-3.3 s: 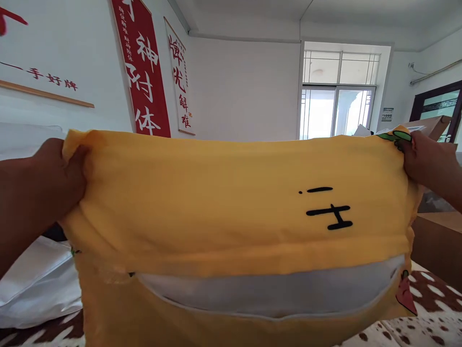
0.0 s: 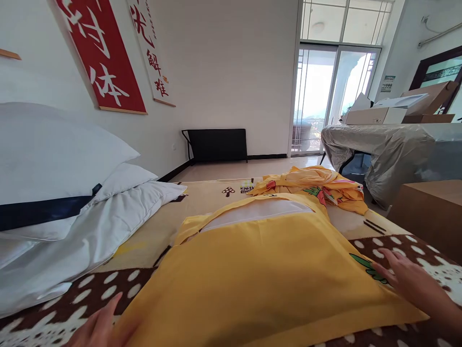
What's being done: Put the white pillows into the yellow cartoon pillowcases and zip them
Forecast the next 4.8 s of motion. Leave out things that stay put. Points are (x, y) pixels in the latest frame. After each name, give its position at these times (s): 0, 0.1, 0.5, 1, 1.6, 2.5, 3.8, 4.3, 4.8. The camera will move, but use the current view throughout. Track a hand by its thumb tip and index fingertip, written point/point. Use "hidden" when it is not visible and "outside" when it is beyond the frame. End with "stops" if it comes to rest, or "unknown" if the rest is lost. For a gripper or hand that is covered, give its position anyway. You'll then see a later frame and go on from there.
pillow in yellow cartoon pillowcase: (260, 265) (260, 265) (260, 260) (260, 258) (261, 250) (259, 244) (247, 256) (245, 260) (259, 256)
right hand: (365, 260)/(368, 257) (338, 252)/(335, 232) (292, 250)/(287, 228) (338, 243)/(334, 229) (281, 209)/(275, 204) (295, 198)/(289, 195) (272, 217)/(277, 223) (220, 227)/(223, 224) (202, 239)/(204, 238)

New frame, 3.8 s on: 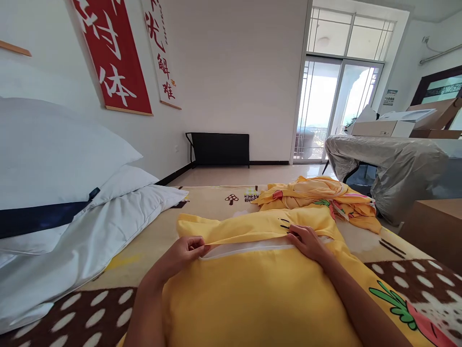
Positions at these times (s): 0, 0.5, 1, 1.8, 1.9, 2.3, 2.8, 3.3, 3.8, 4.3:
pillow in yellow cartoon pillowcase: (260, 281) (258, 287) (275, 284) (282, 283) stops
left hand: (214, 246)/(199, 256) (213, 239)/(196, 249) (226, 229)/(211, 246) (232, 226)/(220, 250) (230, 225)/(218, 249) (231, 223)/(219, 246) (230, 222)/(220, 246) (232, 225)/(220, 245) (219, 225)/(206, 246) (217, 228)/(203, 247)
right hand: (287, 236)/(292, 242) (234, 249)/(237, 244) (212, 261)/(213, 260) (222, 256)/(220, 261) (222, 255)/(219, 258) (223, 252)/(218, 258) (225, 255)/(221, 260) (222, 259)/(223, 266) (226, 254)/(225, 265) (234, 251)/(235, 263)

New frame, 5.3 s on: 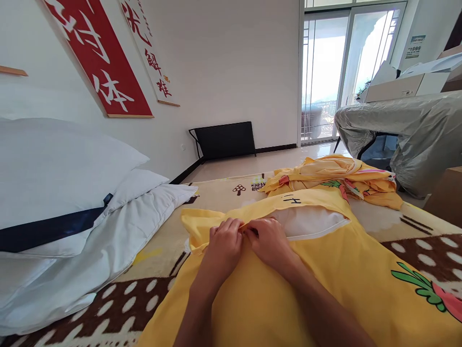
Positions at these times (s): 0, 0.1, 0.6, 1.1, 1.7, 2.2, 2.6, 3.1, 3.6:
pillow in yellow cartoon pillowcase: (282, 266) (281, 266) (281, 267) (281, 267) (279, 267) (277, 265) (275, 266) (280, 260) (283, 253)
left hand: (239, 230)/(246, 232) (240, 226)/(244, 234) (242, 220)/(242, 232) (242, 222)/(241, 234) (243, 222)/(242, 235) (242, 221)/(240, 234) (240, 222)/(240, 235) (245, 223)/(244, 236) (242, 220)/(240, 234)
right hand: (250, 230)/(247, 238) (251, 229)/(249, 239) (251, 228)/(251, 238) (259, 228)/(258, 237) (273, 227)/(271, 236) (274, 224)/(271, 231) (279, 228)/(276, 238) (295, 223)/(293, 232) (314, 216)/(314, 226)

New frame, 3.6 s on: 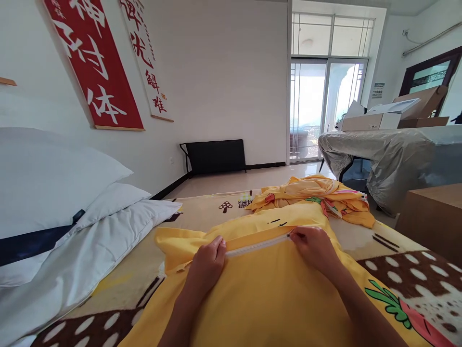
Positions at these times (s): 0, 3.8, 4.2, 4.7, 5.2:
pillow in yellow cartoon pillowcase: (263, 275) (267, 269) (275, 269) (267, 266) (265, 265)
left hand: (224, 240)/(222, 254) (292, 265)/(295, 267) (300, 226)/(303, 223) (293, 230)/(295, 234) (293, 227)/(295, 231)
right hand: (294, 235)/(293, 246) (304, 231)/(301, 238) (309, 232)/(303, 235) (304, 235)/(299, 238) (306, 235)/(304, 241)

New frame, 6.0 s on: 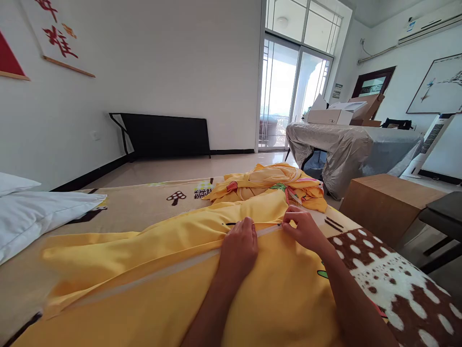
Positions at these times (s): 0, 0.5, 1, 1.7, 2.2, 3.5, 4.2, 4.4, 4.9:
right hand: (284, 223)/(286, 231) (277, 230)/(283, 238) (285, 215)/(289, 221) (277, 225)/(282, 229) (282, 230)/(285, 236) (289, 228)/(292, 231) (288, 224)/(292, 232) (287, 228)/(289, 233) (290, 227)/(291, 229)

